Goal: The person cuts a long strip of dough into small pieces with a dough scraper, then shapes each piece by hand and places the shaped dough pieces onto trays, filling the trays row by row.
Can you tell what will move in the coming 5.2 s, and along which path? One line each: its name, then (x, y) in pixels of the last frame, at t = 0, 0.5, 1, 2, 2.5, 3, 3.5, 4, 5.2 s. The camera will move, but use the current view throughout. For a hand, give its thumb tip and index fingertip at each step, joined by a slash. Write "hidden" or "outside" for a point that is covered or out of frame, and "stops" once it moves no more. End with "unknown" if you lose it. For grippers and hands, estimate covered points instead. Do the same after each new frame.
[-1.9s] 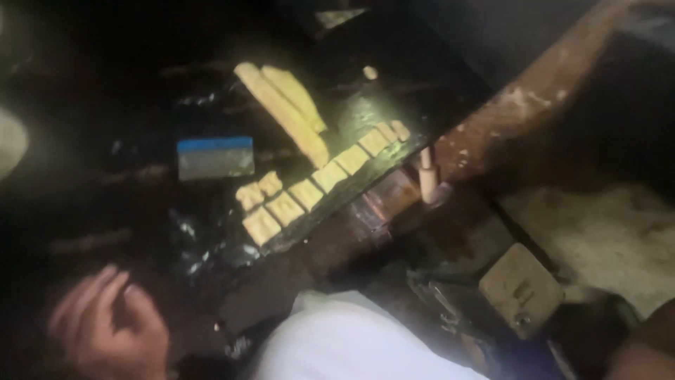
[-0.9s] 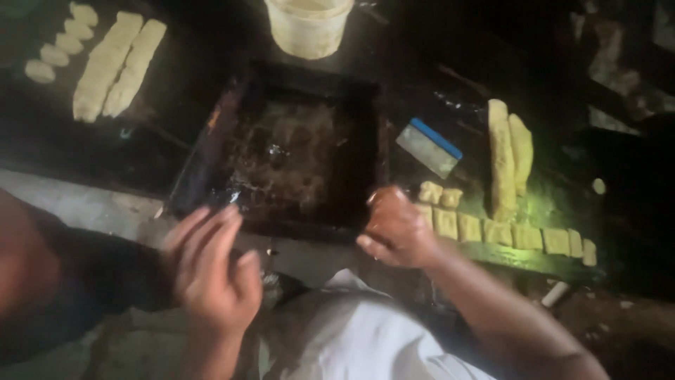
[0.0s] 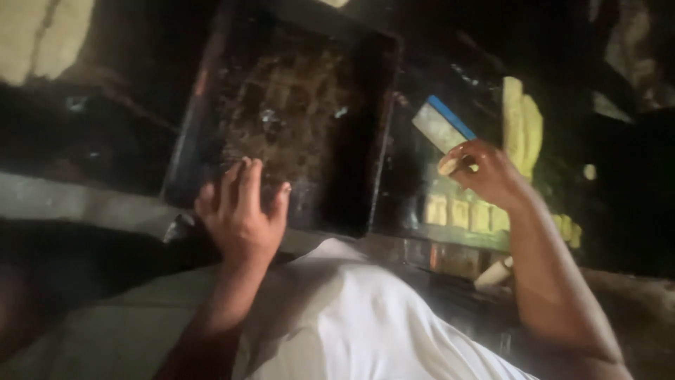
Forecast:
small folded dough piece: (448, 166) (325, 227) (326, 241) (310, 217) (307, 211) (304, 205) stops
small folded dough piece: (469, 166) (344, 226) (324, 207) stops
cut dough piece: (436, 210) (436, 210) (436, 210) (436, 210) (436, 210) (436, 210) (436, 210) (436, 210) (455, 222)
left hand: (282, 181)/(253, 161) (301, 201)/(300, 185) (324, 233)/(321, 235) (310, 215)/(307, 196) (318, 219)/(315, 205) (289, 261)/(288, 221) (283, 210)/(263, 174) (242, 199)/(189, 165) (430, 219)/(435, 215)
right hand: (446, 176)/(445, 159) (362, 227)/(342, 199) (439, 222)/(433, 206) (439, 222)/(435, 207) (435, 217)/(430, 203) (444, 207)/(441, 197) (472, 213)/(471, 203) (477, 209)/(476, 201) (447, 220)/(448, 205)

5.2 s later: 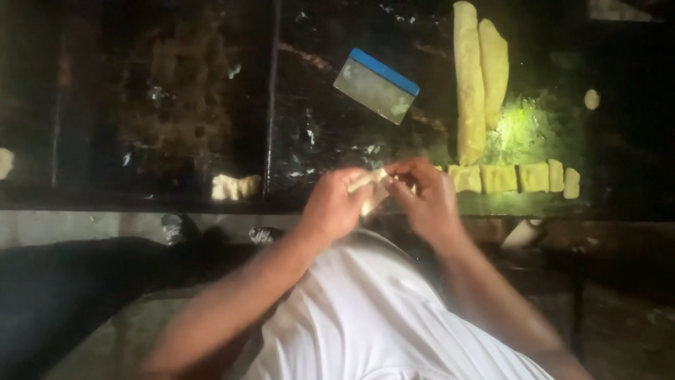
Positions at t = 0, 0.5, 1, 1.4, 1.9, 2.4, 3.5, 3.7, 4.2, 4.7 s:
cut dough piece: (370, 188) (383, 185) (385, 176) (361, 167) (356, 195) (362, 196) (225, 208) (207, 211) (222, 197) (222, 197)
left hand: (369, 187)/(379, 182) (370, 173)/(371, 165) (385, 198)/(378, 147) (366, 178)/(371, 162) (359, 192)/(343, 162) (239, 181)/(232, 155) (205, 206)/(207, 206) (192, 206)/(197, 198) (309, 191)/(313, 168) (398, 192)/(399, 177)
right hand: (388, 187)/(389, 170) (394, 190)/(392, 177) (394, 178)/(399, 160) (376, 200)/(376, 180) (369, 193)/(356, 170) (363, 189)/(368, 181) (346, 223)/(345, 214) (399, 232)/(395, 231) (423, 202)/(426, 181) (456, 181)/(452, 172)

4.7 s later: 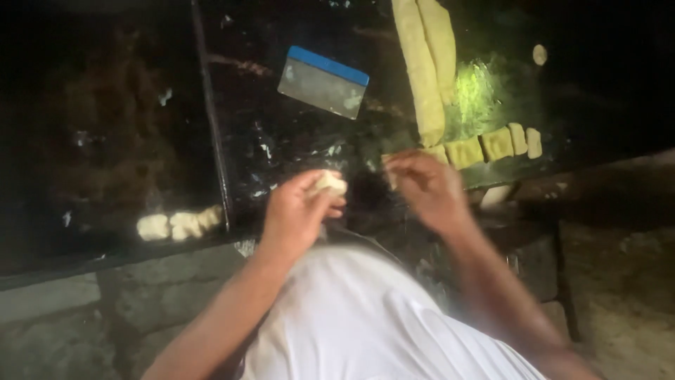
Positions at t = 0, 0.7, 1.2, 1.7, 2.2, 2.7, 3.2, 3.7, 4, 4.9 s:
cut dough piece: (330, 185) (318, 183) (297, 185) (311, 186) (296, 179) (281, 184) (276, 189) (278, 197) (287, 200) (299, 197)
shorter dough strip: (440, 44) (449, 63) (443, 68) (429, 68) stops
small dough scrap: hidden hidden (467, 121) (345, 205) hidden hidden hidden hidden hidden (272, 165)
left hand: (338, 196)/(339, 178) (319, 190)/(317, 169) (300, 195)/(299, 173) (298, 200)/(303, 178) (294, 194)/(304, 181) (262, 184)/(264, 174) (255, 186)/(260, 180) (273, 220)/(261, 202) (268, 211)/(254, 217) (299, 219)/(297, 202)
right hand: (400, 172)/(395, 164) (460, 155)/(456, 147) (473, 136)/(472, 127) (354, 212)/(345, 205) (307, 187)/(307, 172) (293, 193)/(289, 184) (286, 200)/(284, 192) (290, 187)/(279, 173) (304, 189)/(306, 178) (292, 185)/(294, 177)

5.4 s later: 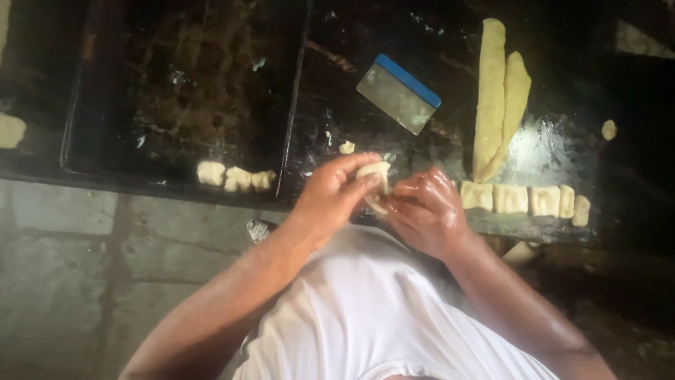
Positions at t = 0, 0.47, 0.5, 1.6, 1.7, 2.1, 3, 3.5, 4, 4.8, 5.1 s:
cut dough piece: (376, 179) (373, 194) (372, 188) (73, 201) (83, 199) (120, 188) (182, 182) (226, 179) stops
cut dough piece: (460, 191) (460, 191) (460, 191) (460, 191) (460, 191) (460, 191) (460, 191) (425, 195) (269, 174) (296, 173) (309, 169)
small dough scrap: (347, 147) (347, 147) (347, 147) (347, 147) (347, 147) (347, 147) (347, 147) (347, 147) (359, 166) hidden hidden
left hand: (375, 180)/(382, 167) (370, 182)/(352, 136) (366, 179)/(349, 131) (141, 176)/(138, 160) (156, 186)/(157, 172) (162, 182)/(172, 177) (204, 154)/(202, 136) (371, 208)/(372, 192) (280, 181)/(278, 152) (310, 175)/(312, 157) (333, 174)/(336, 155)
right hand: (385, 212)/(386, 199) (395, 195)/(386, 179) (391, 191)/(384, 178) (211, 176)/(202, 167) (236, 162)/(226, 151) (337, 176)/(335, 171) (488, 182)/(484, 177) (424, 204)/(437, 195) (360, 168)/(355, 155) (520, 154)/(532, 146) (624, 94)/(634, 84)

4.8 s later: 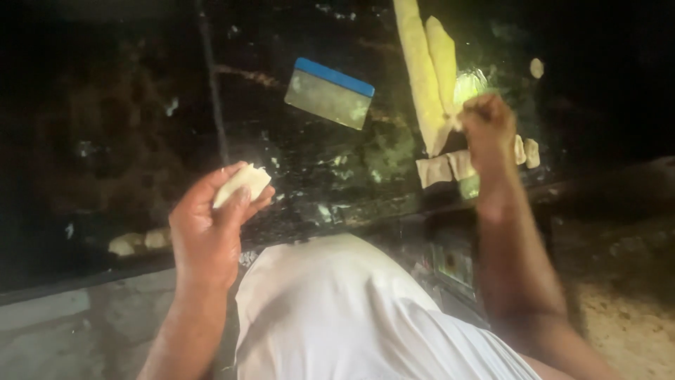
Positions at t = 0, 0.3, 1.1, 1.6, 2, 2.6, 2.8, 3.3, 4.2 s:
cut dough piece: (243, 185) (267, 177) (469, 86) (438, 123) (385, 141) (391, 160) (383, 168) (354, 165) (344, 186)
shorter dough strip: (443, 69) (440, 61) (472, 44) (480, 81) stops
left hand: (246, 191)/(244, 170) (270, 183)/(269, 162) (461, 86)/(464, 77) (433, 141)/(440, 120) (376, 141)/(391, 131) (378, 176)/(369, 175) (382, 186)/(360, 124) (361, 174)/(370, 153) (311, 170)/(248, 129)
right hand: (460, 114)/(470, 103) (541, 36)/(547, 24) (475, 161)/(467, 158) (446, 115)/(461, 98) (375, 173)/(391, 141) (393, 162)/(386, 137) (390, 156)/(387, 146) (376, 164)/(372, 161) (348, 167)/(349, 136)

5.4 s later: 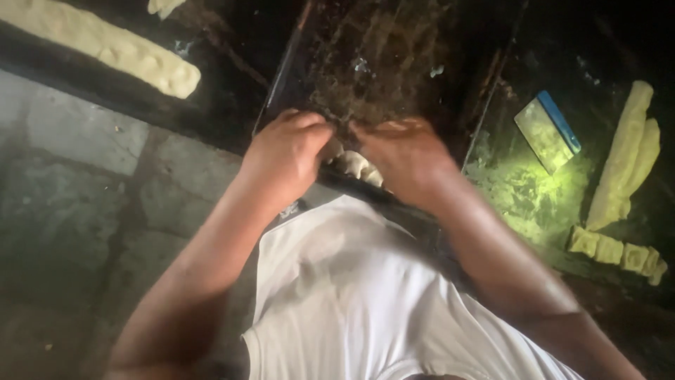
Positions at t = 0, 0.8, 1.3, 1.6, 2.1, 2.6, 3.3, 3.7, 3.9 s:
cut dough piece: (330, 152) (289, 144) (388, 142) stops
cut dough piece: (583, 242) (583, 242) (559, 244) (539, 226) outside (660, 220) (573, 197) (551, 204) (567, 219)
shorter dough strip: (640, 164) (640, 164) (640, 164) (640, 164) outside outside stops
left hand: (315, 147)/(327, 132) (286, 134)/(286, 129) (537, 222)/(553, 190) (561, 232)/(561, 224) outside (669, 217)/(671, 204) (586, 197)/(596, 189) (592, 233)/(582, 213) (577, 228)/(562, 224)
right hand: (385, 161)/(367, 137) (630, 254)/(628, 241) (582, 266)/(589, 254) (655, 240)/(666, 227) (644, 213)/(644, 199) outside (576, 224)/(606, 217) (578, 199)/(580, 185) (594, 224)/(601, 218)

